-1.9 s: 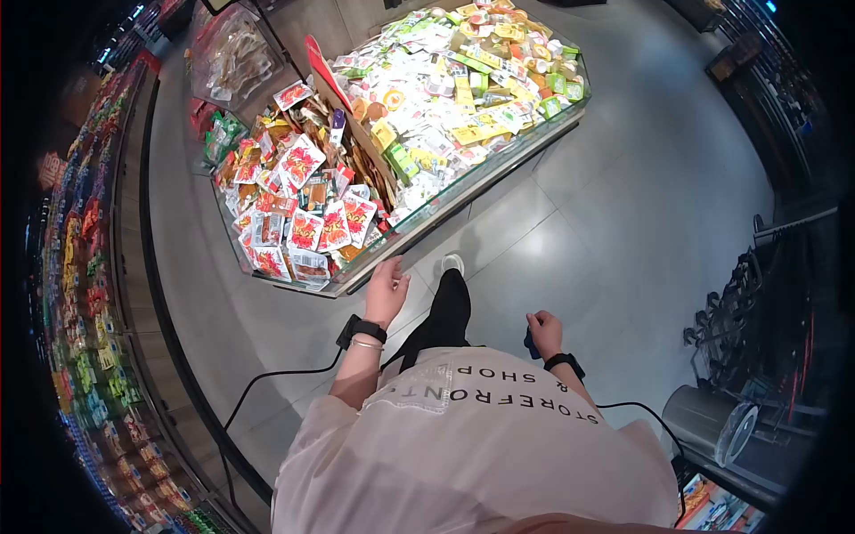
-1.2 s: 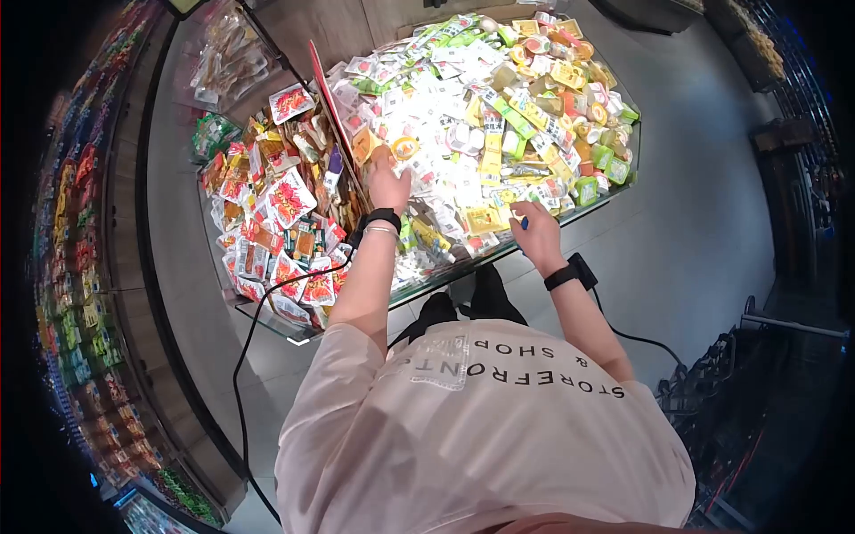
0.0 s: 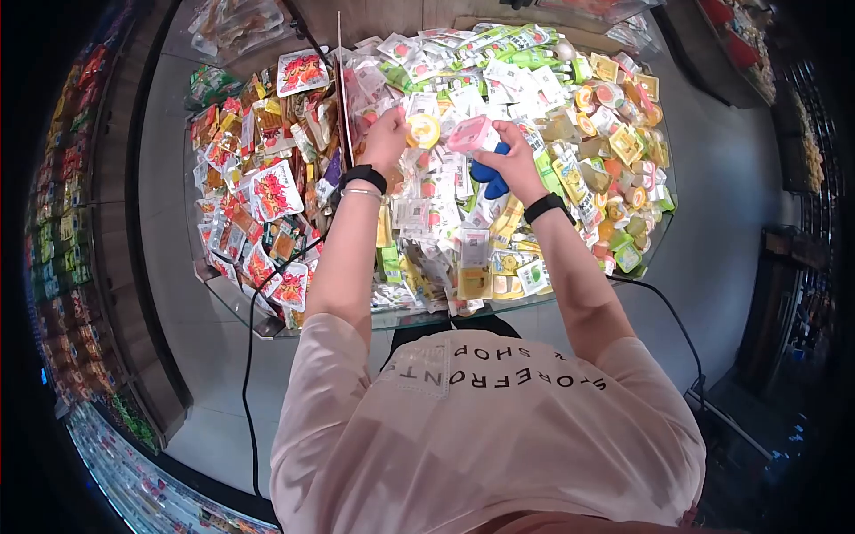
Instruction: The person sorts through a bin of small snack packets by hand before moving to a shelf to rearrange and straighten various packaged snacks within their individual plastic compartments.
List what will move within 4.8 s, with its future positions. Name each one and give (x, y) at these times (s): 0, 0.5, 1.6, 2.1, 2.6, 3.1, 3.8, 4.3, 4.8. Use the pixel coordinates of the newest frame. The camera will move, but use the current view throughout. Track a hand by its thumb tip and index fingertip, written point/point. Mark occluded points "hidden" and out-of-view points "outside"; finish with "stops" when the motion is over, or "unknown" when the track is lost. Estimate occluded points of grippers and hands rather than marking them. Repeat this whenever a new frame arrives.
blue cloth: (490, 175) (499, 173) (508, 240) (534, 259) (564, 282) (578, 258) (590, 234) (505, 222) (511, 285)
round peach jelly cup: hidden (417, 104) (495, 169) stops
long green jelly pouch: (549, 172) (549, 172) (549, 172) (549, 172) (547, 214) (455, 187) (456, 195) stops
long yellow jelly pouch: hidden hidden (574, 185) (574, 185) (574, 185) (574, 185) (571, 194) (471, 168) (472, 179)
yellow square jelly pack: hidden (380, 226) (380, 226) (380, 226) (380, 226) (378, 215) (376, 201) (382, 210) (378, 179)
left hand: (406, 126)/(401, 127) (388, 155)/(387, 141) (491, 181)/(486, 165) (428, 251)/(419, 242) (483, 251)/(480, 233) (408, 223)/(399, 201) (382, 224)/(378, 220) (370, 219)/(367, 223) (423, 241)/(412, 229)
right hand: (476, 155)/(486, 128) (502, 145)/(504, 134) (507, 214)/(510, 214) (546, 201)/(562, 195) (558, 254)/(562, 253) (475, 232)/(489, 225) (581, 215)/(588, 207) (484, 199)/(495, 189) (498, 292)/(503, 274)

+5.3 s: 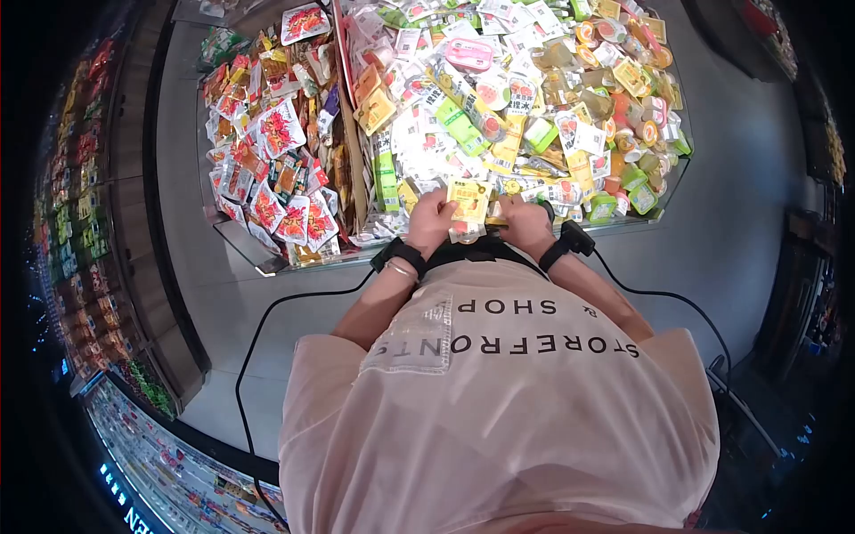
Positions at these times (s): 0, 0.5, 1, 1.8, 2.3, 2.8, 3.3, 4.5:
blue cloth: (511, 175) (511, 140) (509, 104) hidden hidden (545, 132) hidden (560, 131)
pink rectangular jelly tub: (468, 53) (468, 53) (468, 53) (392, 66) stops
yellow square jelly pack: (468, 202) (408, 111) (389, 129) stops
left hand: (453, 203)/(447, 205) (402, 119)/(399, 125) (396, 153)/(393, 157) (385, 216)/(378, 212) (391, 217)/(384, 211) (452, 153)/(440, 130) (498, 109)/(500, 78) (479, 156)/(464, 117)
right hand: (505, 231)/(504, 206) (498, 231)/(506, 207) (488, 109)/(503, 85) (407, 68)/(399, 49) (402, 128)/(404, 100) (533, 135)/(542, 120) (537, 151)/(550, 123) (548, 105)/(551, 102)

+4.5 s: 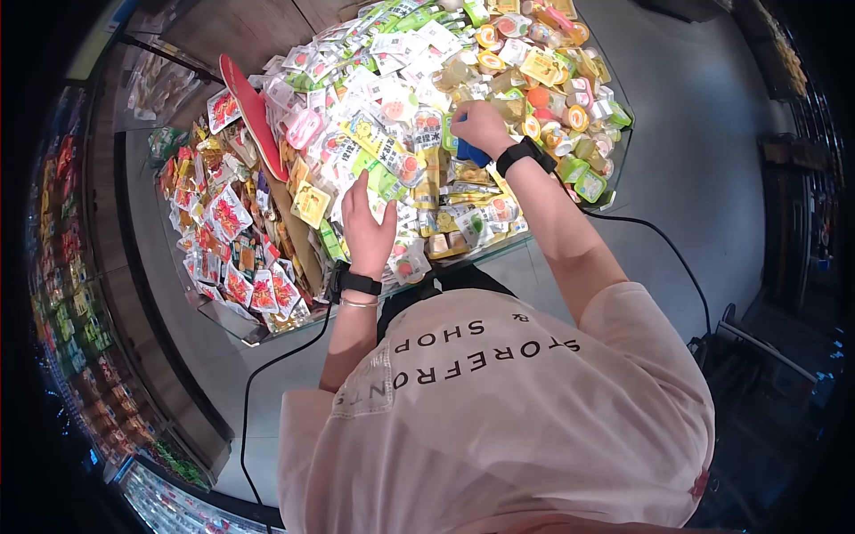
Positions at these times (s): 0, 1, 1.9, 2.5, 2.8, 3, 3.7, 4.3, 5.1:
blue cloth: (472, 151) (480, 166) (535, 212) (536, 190) (535, 187) (535, 185) (535, 179) (520, 162) (523, 190)
long yellow jelly pouch: hidden hidden (496, 160) (500, 141) (509, 146) (509, 147) (509, 147) (498, 150) hidden
yellow square jelly pack: hidden hidden hidden (467, 160) (491, 173) (491, 173) (488, 162) (494, 191) (494, 191)
white and green snack sachet: hidden (474, 226) (474, 226) (474, 226) (474, 226) (474, 226) (474, 226) (466, 226) (455, 226)
left hand: (389, 205)/(363, 173) (343, 278)/(319, 259) (463, 187)/(459, 187) (442, 161)/(439, 165) (455, 174)/(451, 174) (450, 196)/(448, 185) (442, 168)/(453, 153) (477, 225)/(470, 208) (445, 230)/(441, 222)
right hand: (452, 129)/(456, 124) (452, 151)/(463, 137) (515, 193)/(526, 185) (520, 171)/(526, 167) (528, 173)/(537, 168) (540, 168)/(547, 163) (514, 155)/(513, 152) (508, 166)/(511, 151) (505, 172)/(508, 166)

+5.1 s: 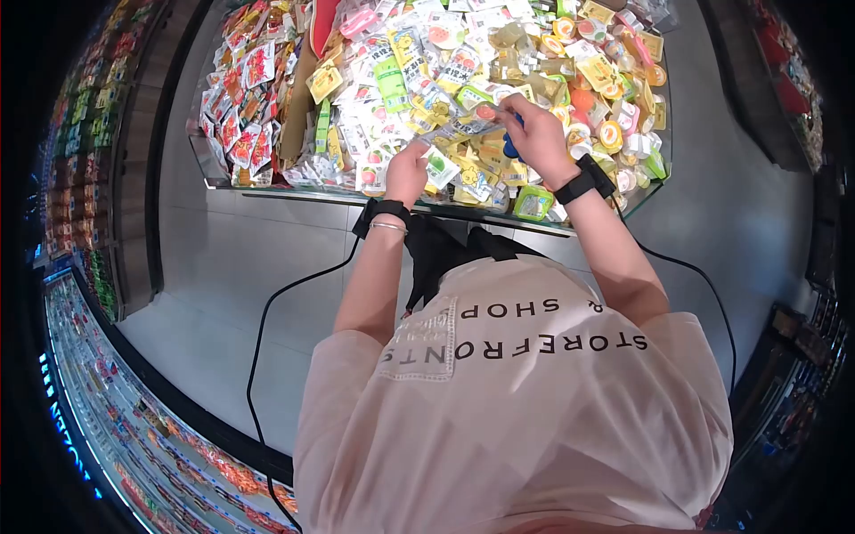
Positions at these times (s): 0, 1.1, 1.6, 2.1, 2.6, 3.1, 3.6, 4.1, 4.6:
blue cloth: (512, 144) (483, 195) (506, 211) (483, 203) (459, 195) hidden hidden hidden hidden
long yellow jelly pouch: (461, 125) (437, 129) (437, 156) stops
left hand: (424, 160)/(425, 151) (401, 133)/(407, 133) (372, 177)/(364, 168) (373, 178)/(357, 179) (351, 166)/(344, 167) (366, 182)/(356, 184) (350, 174)/(352, 172) (348, 175)/(344, 166) (442, 196)/(441, 177)
right hand: (501, 116)/(508, 114) (479, 157)/(483, 154) (492, 181)/(501, 181) (427, 195)/(429, 178) (429, 180)/(431, 173) (432, 181)/(438, 165) (455, 187)/(463, 172) (483, 191)/(490, 182) (567, 220)/(566, 216)

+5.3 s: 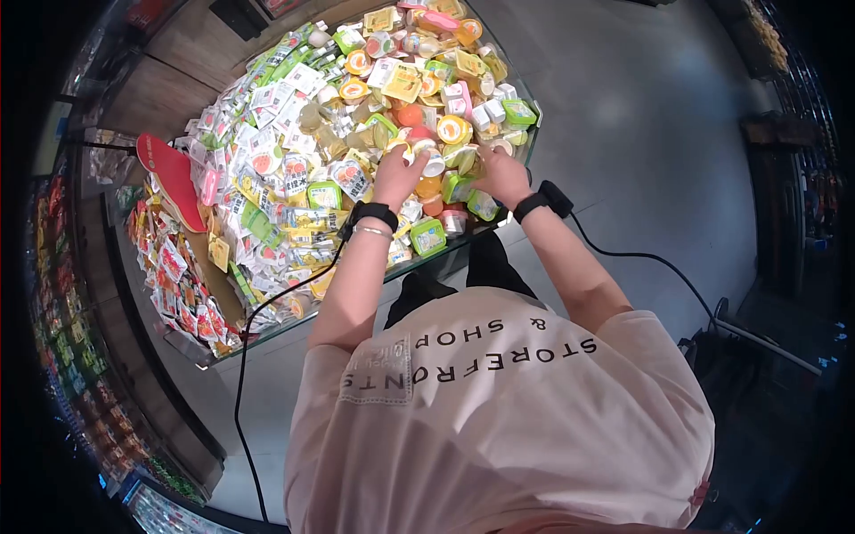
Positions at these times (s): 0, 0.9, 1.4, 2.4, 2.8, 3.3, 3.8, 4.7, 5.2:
blue cloth: hidden (546, 104) (529, 87) (493, 58) (464, 6) (428, 18) (435, 23) (451, 34) hidden
round pale green jelly cup: (497, 150) (532, 76) hidden hidden hidden hidden hidden hidden hidden
round pale yellow jelly cup: (430, 163) (452, 156) (488, 133) stops
round orange jelly cup: (453, 129) (453, 129) (453, 129) (446, 131) (397, 69) (370, 75) stops
yellow square jelly pack: hidden (467, 65) (467, 65) (470, 71) (424, 2) (396, 22) (398, 15) stops
yellow square jelly pack: hidden hidden hidden hidden hidden hidden (394, 116) (466, 70) (463, 65)
left hand: (425, 156)/(403, 148) (469, 157)/(445, 144) (504, 132)/(479, 125) (461, 127)/(432, 127) (413, 59)/(382, 64) (379, 70)/(357, 73) (397, 109)/(404, 129) (467, 70)/(454, 74) (455, 158)/(436, 154)
right hand: (476, 181)/(483, 155) (528, 87)/(532, 63) (490, 55)/(475, 37) (472, 58)/(467, 52) outside (404, 13)/(404, 11) (426, 47)/(417, 46) (422, 35)/(411, 32) (475, 92)/(455, 93)

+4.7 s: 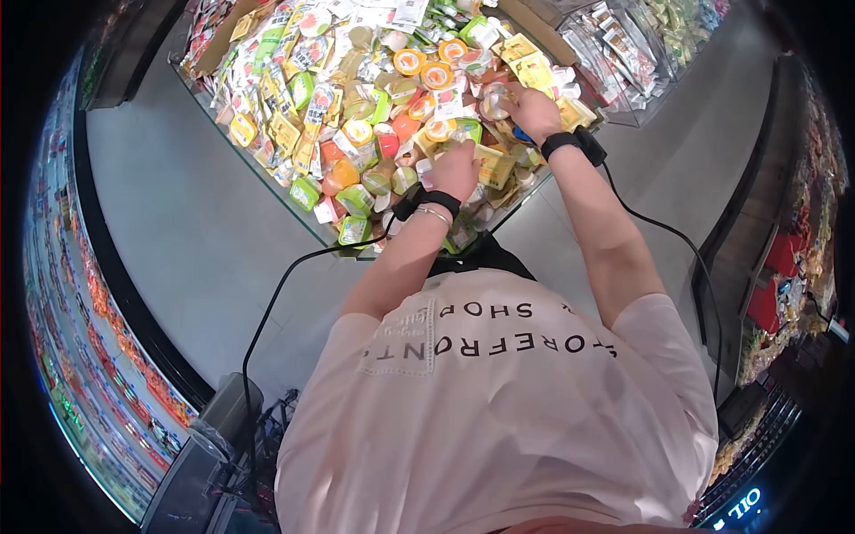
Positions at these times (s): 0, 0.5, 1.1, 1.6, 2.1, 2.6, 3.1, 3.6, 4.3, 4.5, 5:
blue cloth: (522, 135) hidden hidden hidden hidden (436, 129) (421, 143) (452, 156) (504, 214) (503, 217) (531, 256)
small white snack sachet: hidden (447, 106) (447, 106) (447, 106) (425, 112) (405, 118) (397, 136) (403, 134) hidden hidden hidden
left hand: (478, 167)/(469, 155) (375, 190)/(371, 171) (369, 182)/(365, 180) (379, 152)/(383, 136) (378, 154)/(383, 147) (379, 152)/(380, 143) (381, 160)/(373, 153) (396, 159)/(386, 143) (388, 168)/(373, 158) (389, 166)/(375, 163) (384, 158)/(369, 149)
right hand: (504, 105)/(509, 92) (440, 184)/(431, 164) (446, 170)/(445, 157) (430, 158)/(437, 145) (415, 142)/(413, 136) (407, 106)/(412, 103) (403, 128)/(412, 120) (442, 139)/(453, 135) (500, 194)/(508, 192) (499, 196)/(507, 195) (529, 235)/(537, 233)

